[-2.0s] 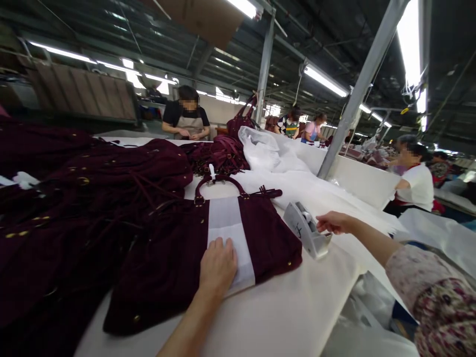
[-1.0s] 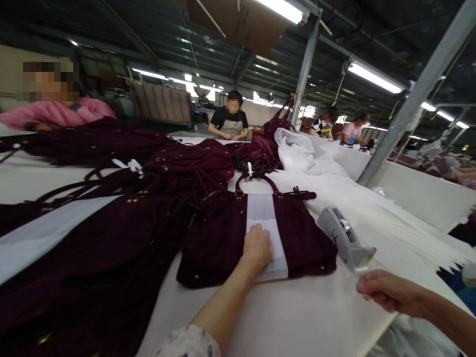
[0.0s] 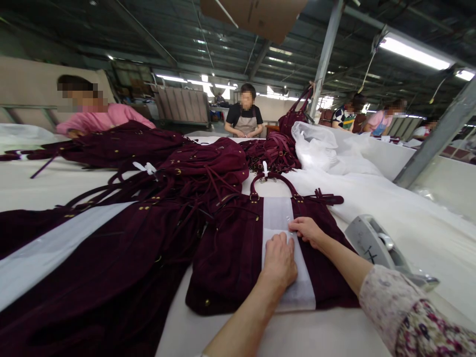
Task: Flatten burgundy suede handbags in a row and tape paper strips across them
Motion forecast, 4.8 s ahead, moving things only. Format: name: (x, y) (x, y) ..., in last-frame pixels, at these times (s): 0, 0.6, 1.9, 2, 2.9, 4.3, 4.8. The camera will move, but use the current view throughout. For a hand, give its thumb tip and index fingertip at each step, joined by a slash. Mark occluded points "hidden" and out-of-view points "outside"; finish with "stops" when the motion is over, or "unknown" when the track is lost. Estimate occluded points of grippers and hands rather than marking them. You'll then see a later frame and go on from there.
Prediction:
white paper strip: (284, 243) (284, 242) (280, 242) (280, 241) (286, 246) (288, 257) (288, 258)
left hand: (291, 257)/(292, 244) (292, 255)/(292, 242) (270, 248)/(277, 242) (271, 247)/(278, 242) (273, 255)/(278, 257) (277, 264)/(281, 260) (277, 266)/(281, 260)
right hand: (290, 226)/(292, 227) (289, 225)/(290, 227) (407, 235)/(413, 246) (401, 239)/(410, 251) (379, 292)/(382, 301) (267, 225)/(268, 227) (266, 226)/(269, 226)

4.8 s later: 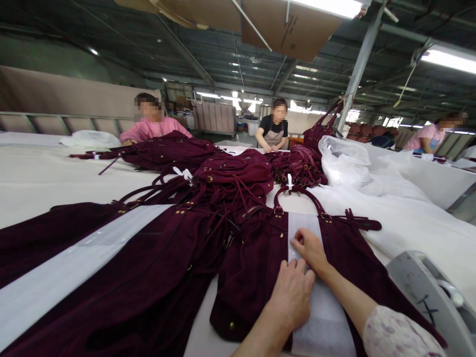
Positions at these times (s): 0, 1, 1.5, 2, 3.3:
burgundy suede handbag: (309, 283) (309, 283) (309, 283) (321, 263) (314, 265)
white paper strip: (316, 283) (316, 275) (317, 270) stops
left hand: (307, 291)/(311, 284) (303, 287)/(307, 285) (316, 270)/(313, 265) (387, 272)/(400, 279) (415, 308)/(416, 292)
right hand: (293, 241)/(296, 241) (369, 256)/(360, 254) (451, 318)/(435, 289) (447, 319)/(421, 298) (431, 322)/(402, 301)

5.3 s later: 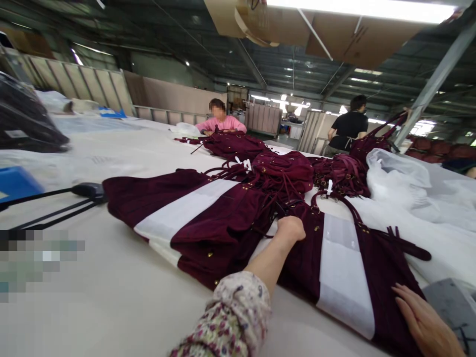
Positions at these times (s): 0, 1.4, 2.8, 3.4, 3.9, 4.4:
burgundy suede handbag: (342, 268) (333, 252) (346, 271) (347, 274) (345, 269) (346, 269)
left hand: (307, 236)/(300, 232) (275, 236)/(281, 234) (287, 243)/(290, 243) (280, 273)/(278, 267) (281, 259)/(278, 264) (289, 264)/(284, 263)
right hand: (398, 308)/(392, 290) (305, 242)/(298, 239) (295, 277)/(280, 253) (298, 280)/(292, 250) (302, 279)/(300, 246) (303, 280)/(302, 247)

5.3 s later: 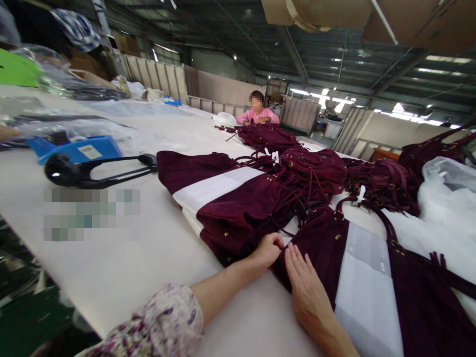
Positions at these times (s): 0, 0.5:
left hand: (281, 253)/(283, 250) (329, 243)/(336, 230)
right hand: (301, 286)/(286, 252) (278, 281)/(278, 249)

